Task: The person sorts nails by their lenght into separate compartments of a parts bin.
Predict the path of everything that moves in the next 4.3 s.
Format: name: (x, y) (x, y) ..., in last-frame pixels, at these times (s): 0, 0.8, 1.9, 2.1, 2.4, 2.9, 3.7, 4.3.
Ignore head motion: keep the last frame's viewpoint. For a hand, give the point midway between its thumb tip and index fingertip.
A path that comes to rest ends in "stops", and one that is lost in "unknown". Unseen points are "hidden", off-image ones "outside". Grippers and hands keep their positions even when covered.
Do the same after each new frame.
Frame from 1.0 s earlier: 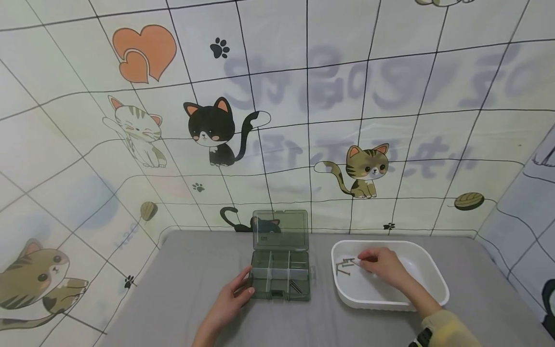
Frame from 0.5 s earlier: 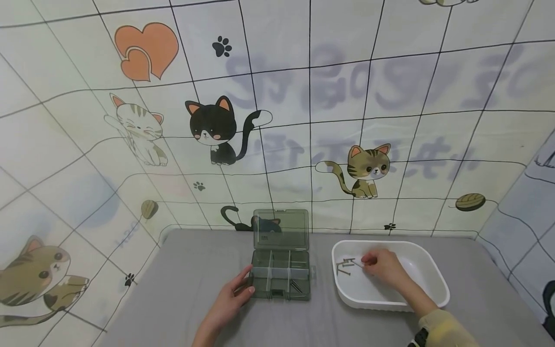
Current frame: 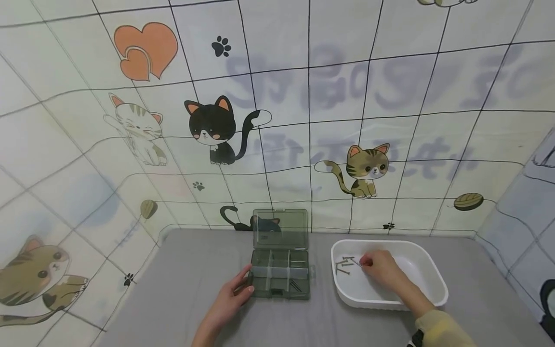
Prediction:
long metal nail: (356, 262) (357, 261) (350, 256) (346, 254) (338, 254) (318, 255) (298, 268) (296, 286)
right hand: (366, 268) (368, 268) (360, 262) (357, 261) (348, 261) (329, 262) (308, 274) (309, 271)

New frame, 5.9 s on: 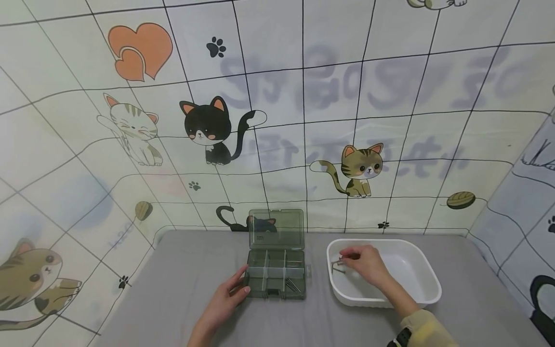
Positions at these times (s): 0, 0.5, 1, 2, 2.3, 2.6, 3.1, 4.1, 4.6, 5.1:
short metal nail: (339, 271) (339, 271) (339, 271) (338, 270) (339, 270) (340, 265) (340, 262) (320, 259) (301, 264) (280, 271)
right hand: (345, 260) (347, 261) (344, 270) (344, 274) (343, 273) (344, 269) (346, 265) (326, 262) (306, 267) (284, 274)

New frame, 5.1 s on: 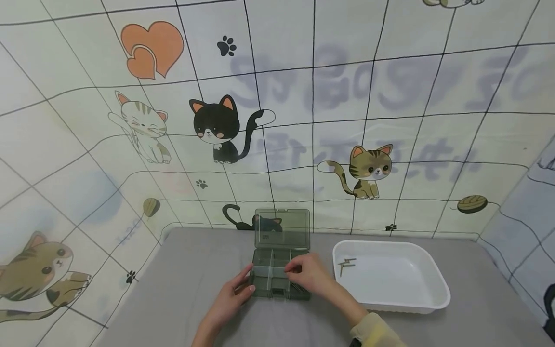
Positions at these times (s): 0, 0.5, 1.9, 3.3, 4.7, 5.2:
short metal nail: (285, 271) (277, 275) (278, 285) stops
right hand: (290, 274) (282, 276) (337, 258) (355, 268) (353, 268) (352, 263)

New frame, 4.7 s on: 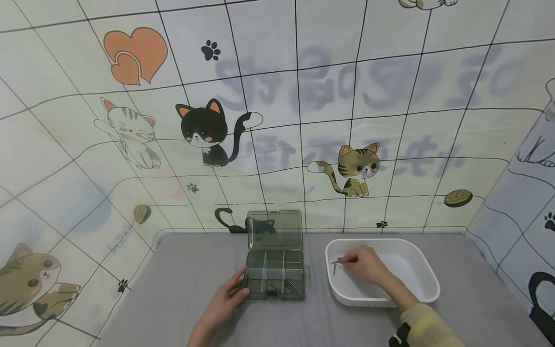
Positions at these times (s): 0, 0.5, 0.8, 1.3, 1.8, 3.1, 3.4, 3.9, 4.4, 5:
long metal nail: (340, 262) (338, 258) (331, 255) (310, 256) (288, 263) hidden hidden hidden hidden hidden
right hand: (346, 266) (344, 261) (338, 259) (316, 260) (293, 266) (298, 265) (323, 258) (338, 258) (344, 259) (343, 262)

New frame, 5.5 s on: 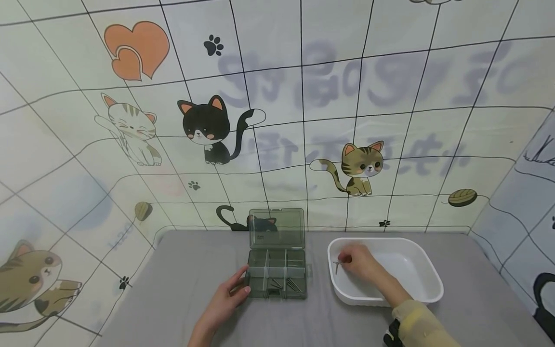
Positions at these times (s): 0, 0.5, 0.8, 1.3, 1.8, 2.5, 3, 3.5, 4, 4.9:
short metal nail: (337, 261) (339, 261) (342, 261) (342, 257) (328, 253) (292, 266) (276, 274) hidden hidden hidden
right hand: (345, 265) (345, 267) (348, 265) (348, 261) (334, 257) (299, 267) (281, 275) (285, 273) (301, 264) (347, 250)

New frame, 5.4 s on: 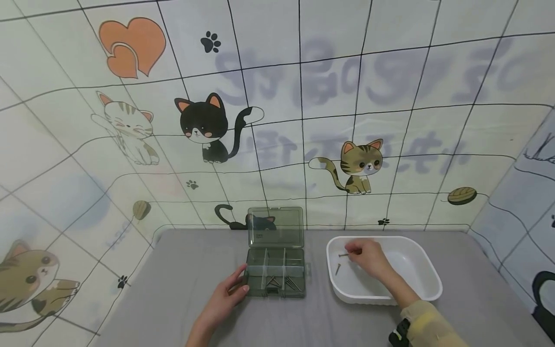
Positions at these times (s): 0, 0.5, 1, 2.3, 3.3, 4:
metal nail: (344, 254) (344, 254) (343, 257) (342, 259) (330, 252) (312, 254)
right hand: (351, 254) (348, 257) (347, 265) (347, 263) (336, 256) (320, 257)

